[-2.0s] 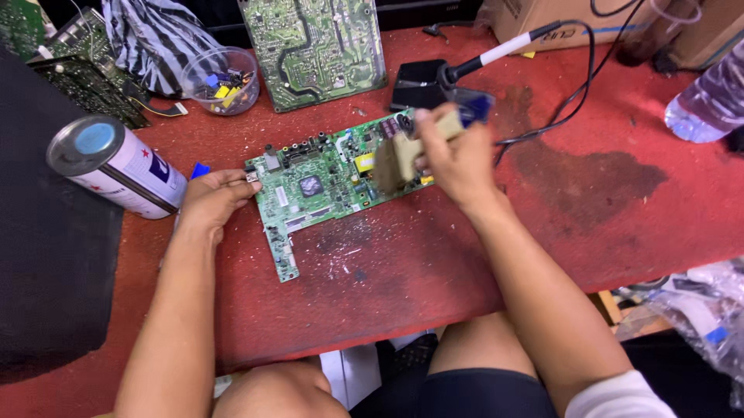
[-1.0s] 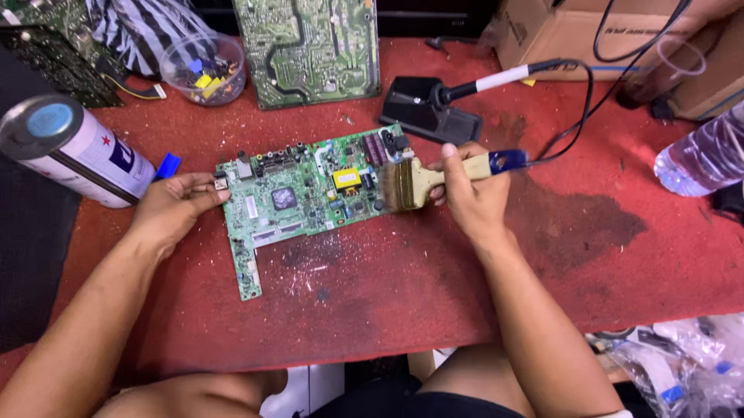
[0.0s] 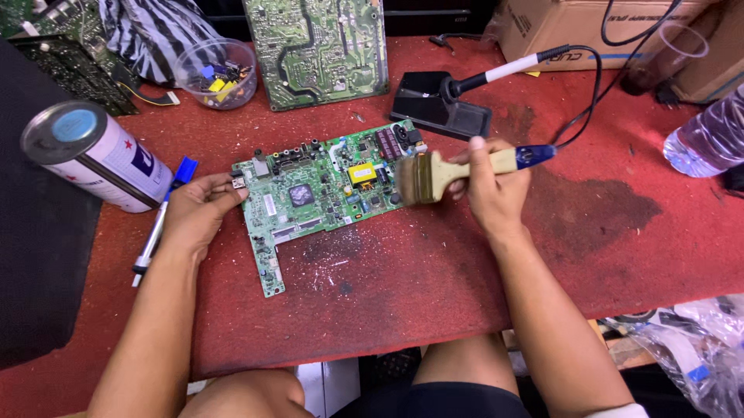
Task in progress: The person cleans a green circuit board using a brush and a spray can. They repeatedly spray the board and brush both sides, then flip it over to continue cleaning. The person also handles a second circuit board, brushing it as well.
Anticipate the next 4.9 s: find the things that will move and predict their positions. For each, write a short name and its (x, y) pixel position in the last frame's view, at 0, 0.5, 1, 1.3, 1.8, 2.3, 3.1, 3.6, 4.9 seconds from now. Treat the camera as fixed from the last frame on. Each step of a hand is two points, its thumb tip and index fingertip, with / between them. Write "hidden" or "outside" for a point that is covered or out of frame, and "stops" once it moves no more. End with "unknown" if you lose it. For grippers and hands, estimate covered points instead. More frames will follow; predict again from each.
paintbrush with blue-tipped cream handle: (465, 170) (455, 160) (416, 141) (399, 156) (451, 128) (532, 119) (299, 199) (367, 120) (448, 155)
long L-shaped green circuit board: (332, 186) (335, 186) (337, 185) (338, 182) (328, 164) (314, 182) (310, 213) stops
left hand: (250, 193)/(237, 176) (252, 193)/(240, 174) (251, 195)/(238, 176) (250, 189)/(238, 172) (230, 156)/(213, 130) (216, 214)/(246, 220) (226, 281)/(230, 274) (223, 259)/(209, 261) (222, 256)/(201, 241)
right hand: (478, 141)/(463, 163) (463, 136)/(451, 154) (406, 115)/(409, 132) (395, 127)/(394, 148) (465, 90)/(459, 112) (587, 80)/(548, 105) (284, 182)/(292, 190) (348, 102)/(352, 110) (445, 122)/(446, 140)

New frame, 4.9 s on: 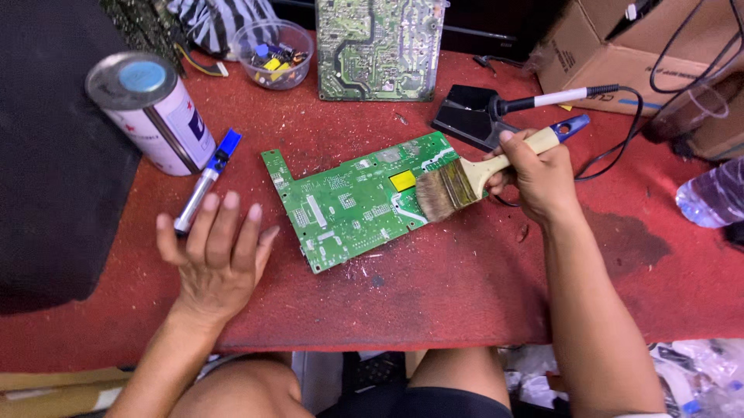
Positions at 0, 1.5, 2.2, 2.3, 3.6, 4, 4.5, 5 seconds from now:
paintbrush with blue-tipped cream handle: (498, 166) (429, 180) (319, 138) (307, 140) (524, 181) (514, 179) (527, 172) (436, 189)
left hand: (269, 230)/(259, 209) (307, 260)/(277, 212) (302, 261)/(290, 220) (302, 265)/(296, 229) (278, 238)/(285, 227) stops
right hand: (501, 135)/(498, 152) (428, 149)/(424, 171) (313, 115)/(314, 127) (299, 119)/(303, 131) (536, 153)/(525, 171) (524, 151)/(511, 168) (542, 142)/(529, 162) (435, 169)/(432, 178)

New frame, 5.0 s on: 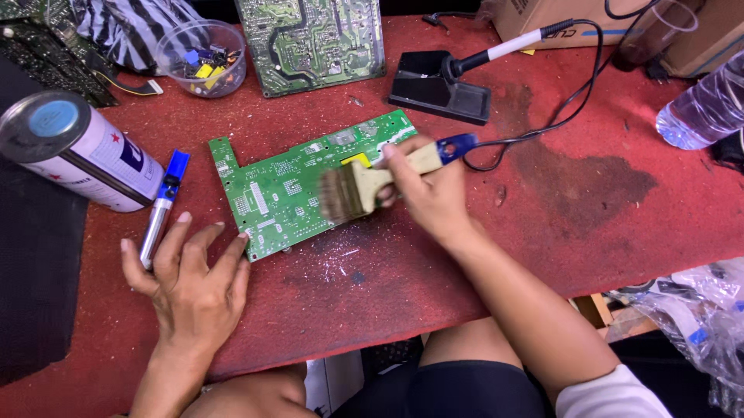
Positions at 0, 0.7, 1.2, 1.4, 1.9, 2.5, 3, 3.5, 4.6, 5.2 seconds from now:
paintbrush with blue-tipped cream handle: (393, 173) (495, 131) (418, 114) (421, 109) (407, 95) (523, 149) (454, 107) (329, 130) (471, 143) (475, 155)
left hand: (246, 258)/(245, 242) (244, 258)/(244, 242) (244, 256)/(241, 242) (245, 256)/(243, 243) (245, 257)/(243, 243) (249, 257)/(245, 241) (261, 256)/(242, 244) (260, 257)/(244, 243) (247, 255)/(237, 236) (268, 262)/(226, 229)
right hand: (387, 152)/(387, 162) (501, 100)/(489, 124) (417, 79)/(414, 102) (418, 73)/(415, 98) (396, 68)/(395, 86) (532, 120)/(523, 140) (465, 79)/(456, 95) (321, 109)/(320, 114) (473, 118)/(470, 132) (482, 131)/(479, 146)

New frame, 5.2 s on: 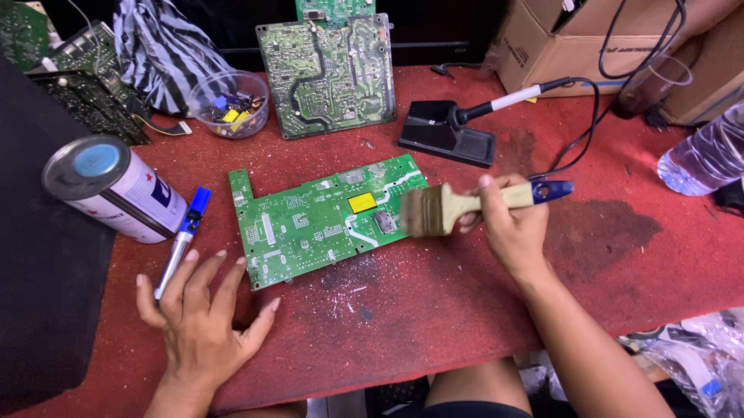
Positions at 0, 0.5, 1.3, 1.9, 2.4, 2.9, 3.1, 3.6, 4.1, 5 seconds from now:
paintbrush with blue-tipped cream handle: (479, 202) (443, 204) (308, 147) (321, 162) (318, 166) (313, 173) (309, 179) (291, 180) (324, 191) (467, 185)
long L-shaped green circuit board: (334, 218) (334, 218) (334, 218) (334, 218) (334, 218) (334, 218) (334, 218) (334, 218) (334, 218) (342, 234)
small rectangular bright green circuit board: (335, 9) (335, 9) (335, 9) (335, 9) (320, 3) outside (331, 81) (330, 118) (328, 127) (328, 127)
square olive-green circuit board with black trace: (329, 77) (329, 77) (329, 77) (326, 74) (302, 92) stops
left hand: (279, 300)/(242, 267) (272, 217)/(223, 166) (304, 145)/(289, 130) (335, 163)/(318, 148) (327, 170)/(317, 158) (324, 178)/(309, 163) (320, 185)/(306, 170) (294, 184)/(282, 160) (319, 188)/(299, 146) (258, 296)/(272, 278)
right hand: (485, 180)/(483, 194) (424, 193)/(435, 201) (408, 101)/(407, 105) (380, 9)/(395, 18) outside outside (369, 35)/(368, 38) (361, 95)/(370, 73) (319, 206)/(325, 196) (455, 180)/(463, 173)

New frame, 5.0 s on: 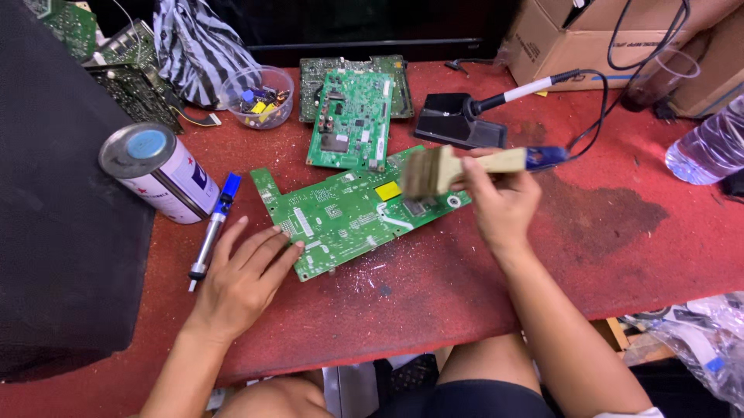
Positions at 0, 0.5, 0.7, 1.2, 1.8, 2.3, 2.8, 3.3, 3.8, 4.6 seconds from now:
paintbrush with blue-tipped cream handle: (479, 166) (456, 152) (446, 118) (432, 65) (442, 32) outside outside outside (491, 164) (398, 213)
long L-shaped green circuit board: (363, 211) (368, 173) (370, 128) (364, 99) (370, 73) (328, 0) outside outside (322, 52) (322, 52)
small rectangular bright green circuit board: (351, 118) (351, 118) (351, 118) (351, 118) (332, 151) (264, 152) (278, 162) (329, 182) (356, 209) (361, 206)
left hand: (289, 263)/(301, 247) (317, 168)/(322, 146) (329, 98)/(335, 76) (298, 103)/(290, 99) (311, 144)/(299, 138) (235, 164)/(218, 135) (245, 171)/(229, 141) (279, 187)/(281, 166) (310, 204)/(291, 178) (303, 222)/(288, 204)
right hand: (468, 162)/(475, 155) (443, 169)/(439, 147) (420, 154)/(431, 118) (397, 93)/(415, 53) (407, 58)/(422, 22) outside outside outside (498, 153)/(495, 152) (395, 211)/(400, 206)

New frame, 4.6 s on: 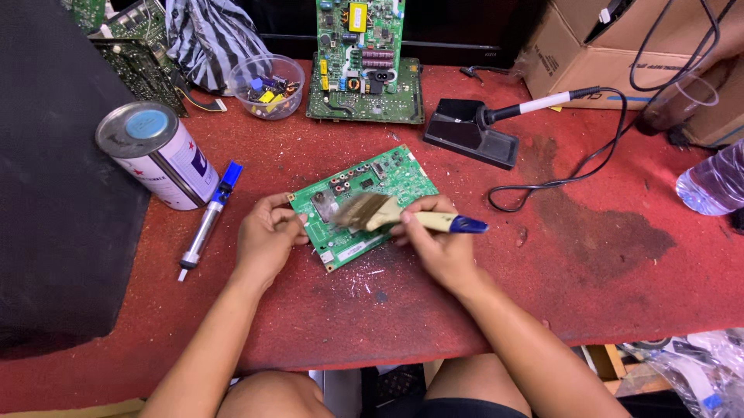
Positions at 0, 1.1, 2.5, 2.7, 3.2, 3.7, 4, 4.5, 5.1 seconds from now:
paintbrush with blue-tipped cream handle: (405, 217) (425, 212) (406, 244) (363, 225) (341, 212) (350, 210) (335, 197) (371, 227) (375, 250)
small rectangular bright green circuit board: (365, 207) (359, 206) (363, 224) (368, 221) (367, 222) (365, 218) (368, 221) (366, 220) (366, 212)
left hand: (305, 218)/(291, 198) (299, 221)/(285, 198) (293, 220)/(292, 198) (280, 207)/(294, 198) (259, 195)/(294, 200) (252, 192)/(293, 200) (253, 191)/(295, 201) (300, 221)/(296, 200) (295, 215)/(290, 192)
right hand: (401, 215)/(407, 211) (426, 208)/(426, 207) (399, 239)/(397, 232) (355, 228)/(352, 217) (333, 218)/(330, 213) (336, 212)/(334, 210) (328, 203)/(325, 195) (356, 235)/(353, 229) (369, 256)/(360, 248)

